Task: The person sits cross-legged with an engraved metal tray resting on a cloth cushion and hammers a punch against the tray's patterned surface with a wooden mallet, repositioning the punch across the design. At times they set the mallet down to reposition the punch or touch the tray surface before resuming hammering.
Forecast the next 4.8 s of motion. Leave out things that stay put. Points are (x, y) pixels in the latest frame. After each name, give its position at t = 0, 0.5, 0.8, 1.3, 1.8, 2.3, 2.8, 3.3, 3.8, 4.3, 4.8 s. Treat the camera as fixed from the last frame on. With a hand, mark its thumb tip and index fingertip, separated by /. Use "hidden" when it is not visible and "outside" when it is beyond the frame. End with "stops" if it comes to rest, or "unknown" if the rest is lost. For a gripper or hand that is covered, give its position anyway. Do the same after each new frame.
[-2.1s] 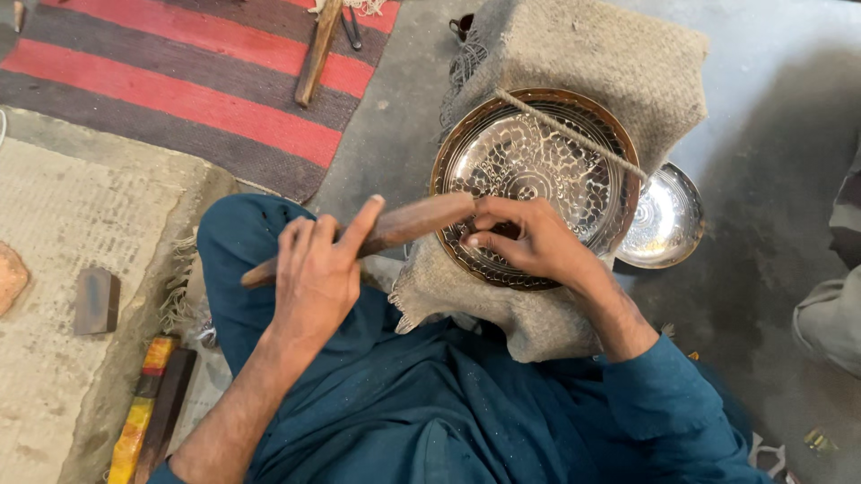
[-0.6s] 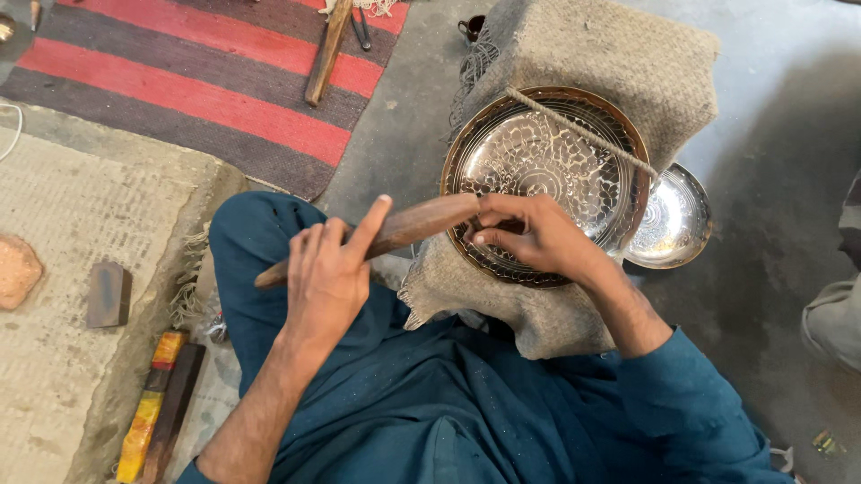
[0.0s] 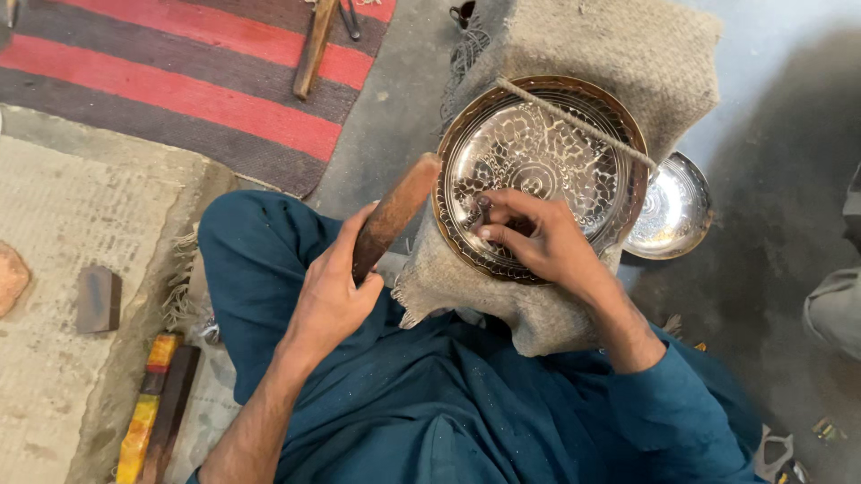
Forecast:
wooden stick mallet: (381, 231) (378, 230) (369, 235) (361, 231) (351, 235) (345, 229) (342, 237) (347, 246) (337, 254) (318, 275) (305, 413)
small metal punch with red band: (482, 215) (469, 225) (467, 226) (463, 224) (461, 229) (456, 230) (458, 226) (446, 228) (447, 232) (539, 193) (600, 220)
left hand: (373, 273)/(370, 202) (366, 263)/(368, 193) (362, 258)/(377, 192) (347, 253)/(367, 193) (345, 254)/(356, 192) (335, 253)/(354, 192) (331, 257)/(356, 195) (351, 281)/(340, 212) (334, 275)/(342, 211) (321, 318)/(316, 267) (350, 290)/(353, 271)
right hand: (488, 233)/(482, 197) (469, 246)/(468, 211) (467, 246)/(467, 213) (464, 243)/(461, 211) (460, 247)/(462, 220) (457, 249)/(452, 216) (459, 242)/(455, 213) (454, 244)/(442, 212) (450, 248)/(439, 222) (529, 206)/(533, 188) (580, 232)/(592, 204)

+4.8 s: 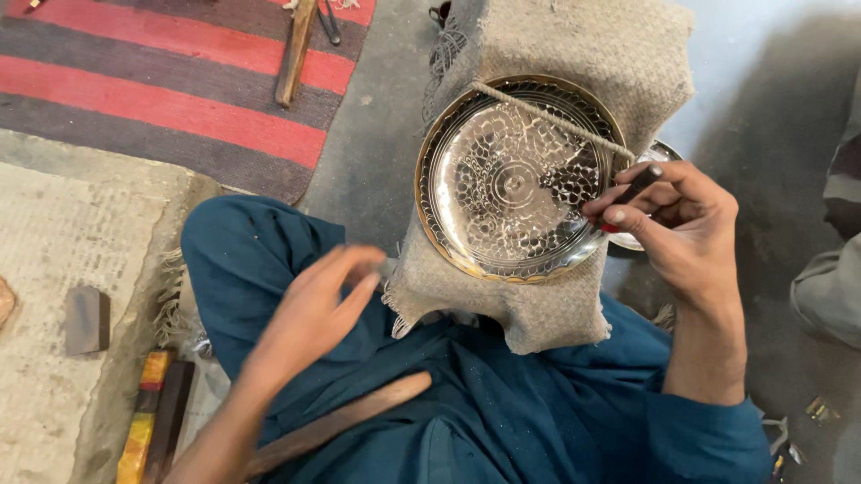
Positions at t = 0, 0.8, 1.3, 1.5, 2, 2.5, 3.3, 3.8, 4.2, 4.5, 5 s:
wooden stick mallet: (334, 422) (334, 422) (335, 405) (334, 403) (337, 287) (349, 261) (346, 259) (346, 262) (343, 259) (344, 257) (337, 258)
small metal punch with red band: (630, 195) (542, 218) (442, 230) (440, 230) (438, 235) (439, 231) (436, 230) (440, 231) (440, 230) (433, 224) (432, 229)
large engraved metal tray with brass rim: (521, 179) (510, 185) stops
left hand: (371, 283)/(373, 264) (437, 133)/(437, 120) (327, 435)/(337, 384) (320, 423)/(329, 391) (358, 321)/(341, 290) (356, 296)/(335, 231) (341, 283)/(337, 221) (339, 286)/(348, 224) (333, 281)/(348, 219) (344, 286)/(343, 219) (354, 289)/(324, 225)
right hand: (610, 209)/(621, 179) (543, 237)/(540, 204) (452, 245)/(437, 218) (450, 245)/(434, 222) (451, 247)/(431, 218) (450, 242)/(435, 213) (449, 245)/(434, 216) (447, 243)/(440, 229) (448, 243)/(446, 230) (444, 238)/(431, 215) (444, 240)/(428, 213)

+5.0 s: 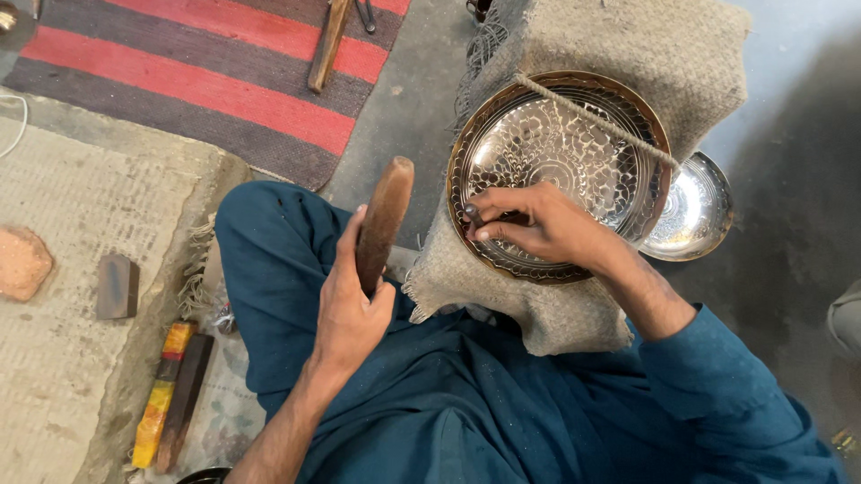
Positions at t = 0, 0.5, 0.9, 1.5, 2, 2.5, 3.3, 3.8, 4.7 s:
wooden stick mallet: (373, 245) (370, 245) (377, 240) (388, 225) (389, 223) (395, 214) (388, 219) (390, 217) (389, 248)
small metal punch with red band: (471, 221) (468, 222) (495, 209) (494, 210) (495, 213) (493, 214) (493, 215) (489, 217) (479, 226)
left hand: (382, 280)/(356, 208) (364, 272)/(356, 206) (379, 281)/(369, 215) (376, 260)/(388, 187) (373, 245)/(404, 180) (383, 244)/(393, 172) (381, 241)/(399, 174) (376, 237)/(394, 170) (377, 271)/(395, 210)
right hand: (483, 234)/(467, 203) (482, 237)/(469, 214) (496, 230)/(489, 197) (493, 230)/(493, 195) (491, 232)/(495, 200) (493, 233)/(492, 200) (493, 235)/(492, 200) (495, 235)/(490, 202) (485, 242)/(473, 219)

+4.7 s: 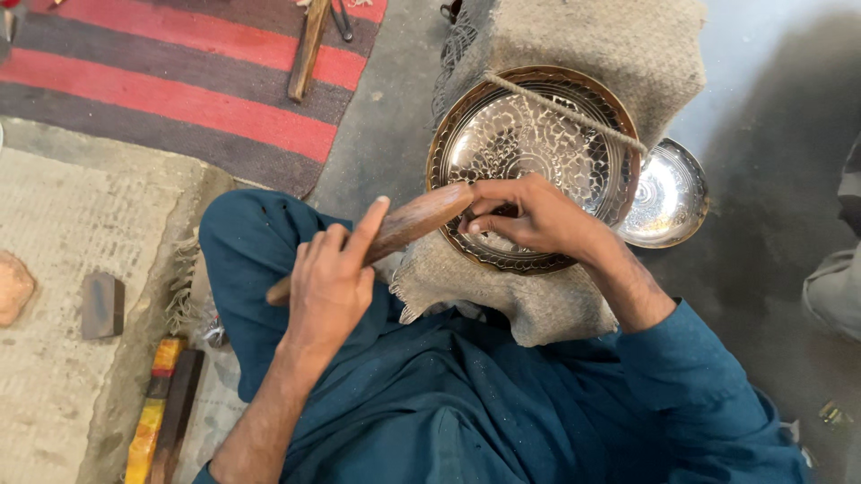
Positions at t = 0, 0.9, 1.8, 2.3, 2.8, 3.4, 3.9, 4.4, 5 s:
wooden stick mallet: (373, 242) (321, 368) (342, 385) (342, 385) (342, 385) (321, 343) (347, 268) (357, 236) (363, 213)
small metal punch with red band: (465, 215) (545, 229) (680, 153) (649, 167) (653, 174) (486, 196) (464, 202) stops
left hand: (363, 269)/(378, 204) (324, 401)/(339, 341) (449, 233)/(425, 201) (456, 120)/(458, 93) (370, 283)/(364, 282) (321, 375)/(327, 321) (358, 309)/(351, 264) (355, 272)/(352, 218) (356, 239)/(377, 170)
right hand: (472, 231)/(458, 209) (542, 234)/(536, 222) (657, 135)/(656, 153) (616, 161)/(631, 167) (656, 181)/(654, 169) (484, 210)/(480, 186) (468, 219)/(461, 187) stops

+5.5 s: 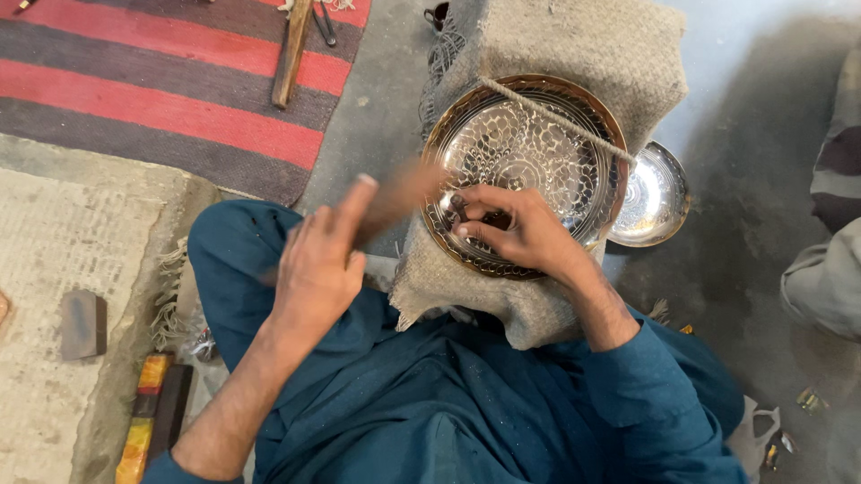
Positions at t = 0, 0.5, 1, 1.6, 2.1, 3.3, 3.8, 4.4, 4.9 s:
wooden stick mallet: (358, 226) (357, 221) (350, 218) (345, 222) (342, 239) (365, 225) (368, 214) stops
small metal punch with red band: (457, 212) (459, 215) (455, 215) (450, 216) (474, 207) (476, 215) stops
left hand: (356, 253)/(364, 181) (344, 244)/(365, 178) (353, 242)/(359, 171) (341, 246)/(340, 175) (348, 266)/(338, 200) (345, 244)/(379, 183) (363, 239)/(372, 169) (360, 237)/(366, 168) (343, 223)/(383, 168)
right hand: (461, 231)/(455, 198) (461, 231)/(457, 201) (462, 235)/(457, 199) (455, 235)/(451, 202) (472, 220)/(472, 192) (471, 234)/(476, 204) (473, 235)/(478, 202) (474, 235)/(477, 206) (476, 236)/(478, 213)

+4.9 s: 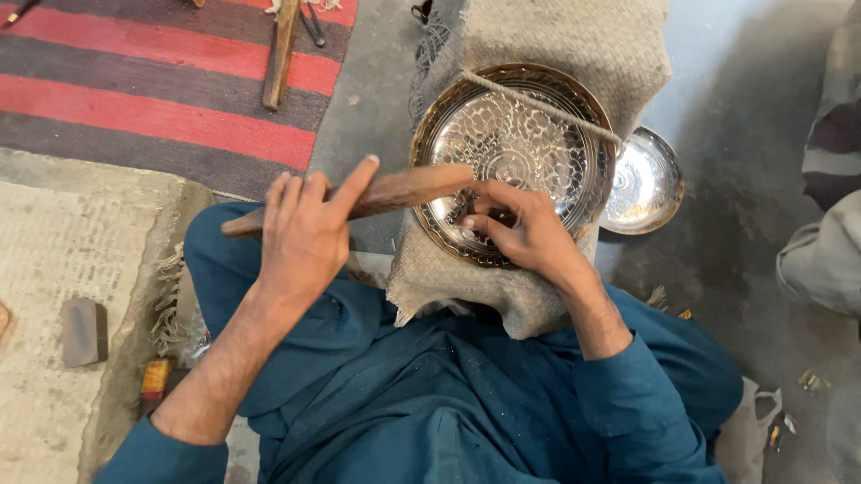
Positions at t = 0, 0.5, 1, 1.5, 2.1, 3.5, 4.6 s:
wooden stick mallet: (350, 202) (355, 209) (354, 214) (351, 234) (373, 224) (362, 199) (360, 218)
left hand: (332, 215)/(369, 155) (346, 242)/(358, 170) (357, 255)/(341, 182) (338, 258)/(359, 191) (366, 256)/(374, 183) (363, 234)/(356, 166) (363, 250)/(360, 183)
right hand: (469, 223)/(470, 199) (466, 222)/(463, 190) (461, 224)/(449, 193) (465, 226)/(459, 197) (470, 228)/(468, 196) (472, 232)/(468, 200) (470, 227)/(460, 202)

